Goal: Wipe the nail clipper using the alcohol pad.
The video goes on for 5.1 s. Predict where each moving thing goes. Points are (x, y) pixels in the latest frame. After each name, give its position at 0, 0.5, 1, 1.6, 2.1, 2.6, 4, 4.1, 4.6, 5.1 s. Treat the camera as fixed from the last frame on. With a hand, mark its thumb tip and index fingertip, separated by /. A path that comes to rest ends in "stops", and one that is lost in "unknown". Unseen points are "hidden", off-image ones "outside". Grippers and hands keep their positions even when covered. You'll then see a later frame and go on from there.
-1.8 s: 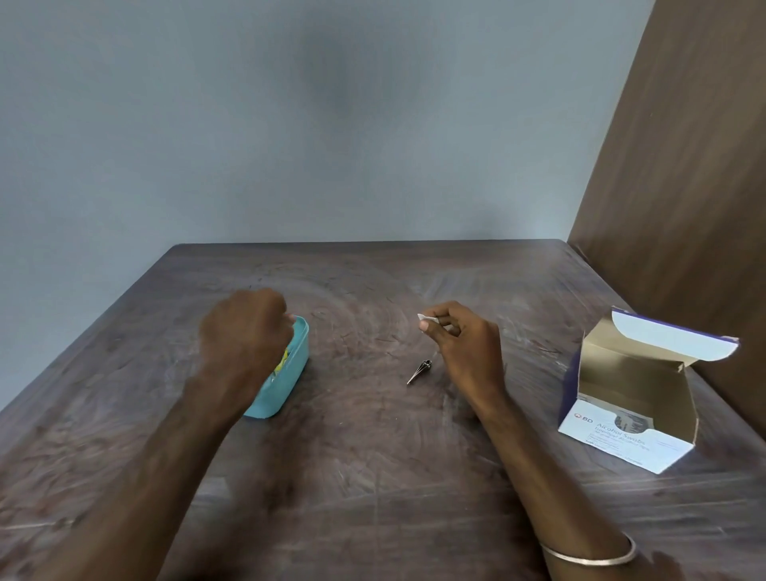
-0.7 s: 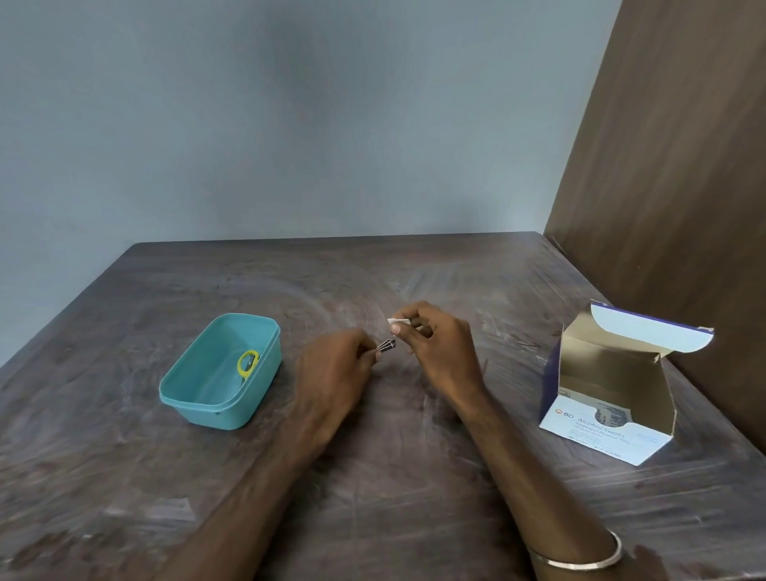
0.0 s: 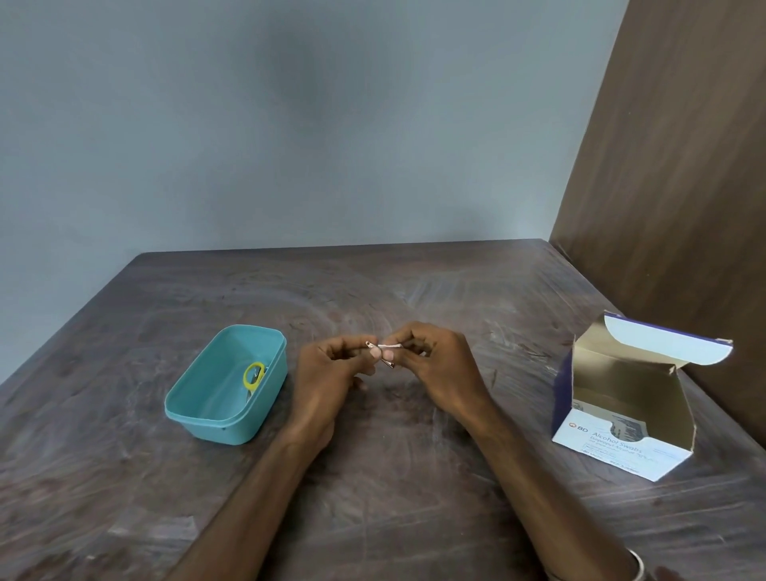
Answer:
metal nail clipper: (378, 353) (382, 352) (383, 346) (391, 348) (364, 331) (382, 344) (382, 340) (384, 341) (383, 350) (379, 351)
white alcohol pad: (389, 346) (394, 347) (401, 343) (410, 330) (389, 343) (397, 334) (407, 330) (407, 329) (401, 329) (385, 354)
left hand: (375, 353)/(376, 343) (379, 348)/(377, 347) (376, 343)/(375, 344) (385, 351)/(397, 365) (365, 338)/(367, 342) (391, 347)/(385, 344) (384, 344)/(384, 342) (384, 346)/(386, 346) (392, 366)/(387, 336) (373, 341)/(380, 337)
right hand: (384, 353)/(386, 347) (384, 356)/(381, 344) (390, 348)/(387, 346) (396, 335)/(392, 331) (388, 339)/(393, 337) (389, 333)/(405, 323) (400, 330)/(397, 334) (401, 328)/(398, 333) (394, 329)/(401, 321) (378, 354)/(383, 355)

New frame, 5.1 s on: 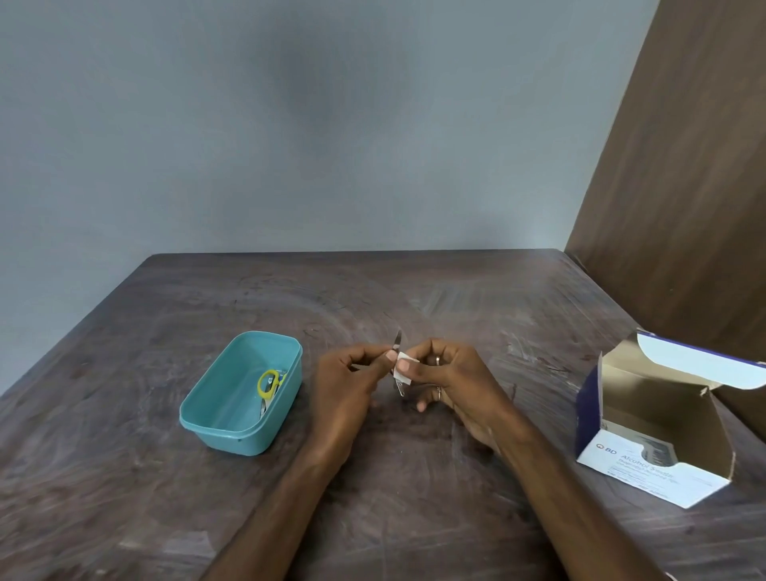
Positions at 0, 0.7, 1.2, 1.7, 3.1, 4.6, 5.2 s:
metal nail clipper: (399, 363) (396, 366) (399, 363) hidden (395, 348) (400, 348) (387, 352)
white alcohol pad: (405, 367) (412, 375) (412, 368) (409, 365) (409, 363) (412, 350) (403, 366)
left hand: (392, 352)/(399, 349) (398, 349)/(397, 351) (395, 350)/(396, 345) (396, 348)/(393, 343) (383, 344)/(386, 335) (394, 345)/(388, 341) (390, 357)/(383, 326)
right hand: (397, 366)/(402, 367) (404, 376)/(400, 359) (405, 368)/(403, 357) (403, 365)/(407, 357) (404, 365)/(406, 351) (407, 346)/(412, 352) (399, 362)/(403, 364)

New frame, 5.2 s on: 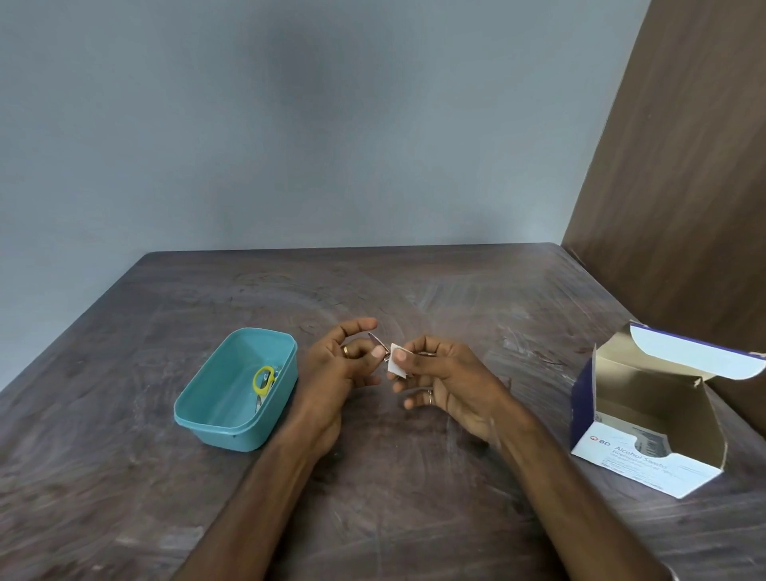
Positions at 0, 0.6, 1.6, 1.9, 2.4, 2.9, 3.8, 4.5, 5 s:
metal nail clipper: (382, 347) (385, 351) (392, 345) (389, 362) (391, 361) (394, 357) (400, 362) (384, 340) (391, 349)
white alcohol pad: (397, 361) (401, 369) (411, 343) (402, 354) (406, 348) (412, 342) (401, 348) (416, 345) (421, 339)
left hand: (385, 351)/(377, 321) (382, 352)/(384, 335) (398, 362)/(398, 322) (402, 370)/(409, 344) (401, 371)/(406, 351) (398, 364)/(402, 347) (390, 360)/(403, 357) (374, 346)/(383, 334) (372, 358)/(383, 347)
right hand: (393, 356)/(398, 359) (398, 363)/(398, 354) (410, 344)/(410, 330) (398, 353)/(401, 344) (403, 344)/(405, 340) (409, 337)/(407, 340) (395, 350)/(402, 345) (414, 344)/(414, 334) (418, 336)/(417, 333)

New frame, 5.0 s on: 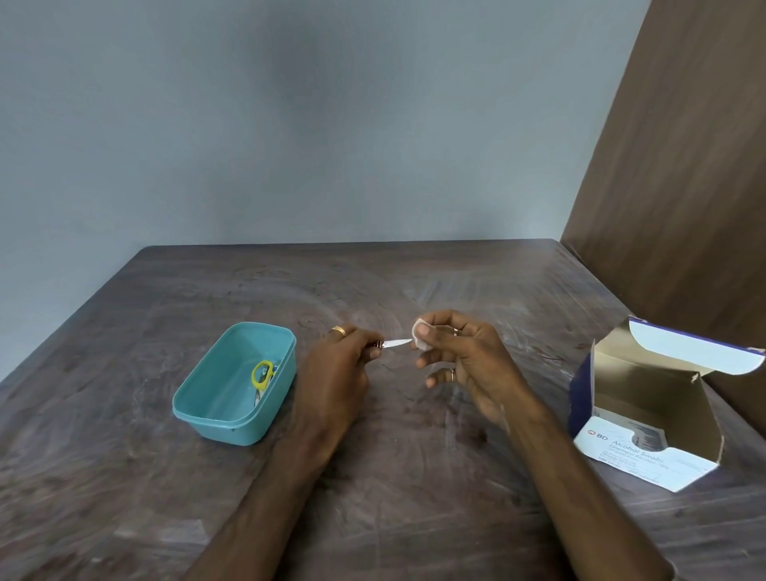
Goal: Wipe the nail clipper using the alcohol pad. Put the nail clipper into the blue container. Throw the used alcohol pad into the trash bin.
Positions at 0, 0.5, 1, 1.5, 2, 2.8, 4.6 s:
metal nail clipper: (390, 344) (389, 338) (385, 336) (271, 311) (251, 350) (218, 411) hidden
white alcohol pad: (420, 334) (413, 348) (407, 353) (413, 340) (413, 335) (287, 404) hidden
left hand: (371, 353)/(382, 342) (374, 344)/(381, 328) (376, 335)/(379, 326) (278, 308)/(275, 312) (250, 372)/(240, 376) (68, 426)/(72, 430) outside
right hand: (417, 330)/(416, 328) (407, 342)/(407, 339) (400, 349)/(400, 346) (408, 337)/(410, 333) (415, 332)/(413, 329) (298, 399)/(296, 392) outside

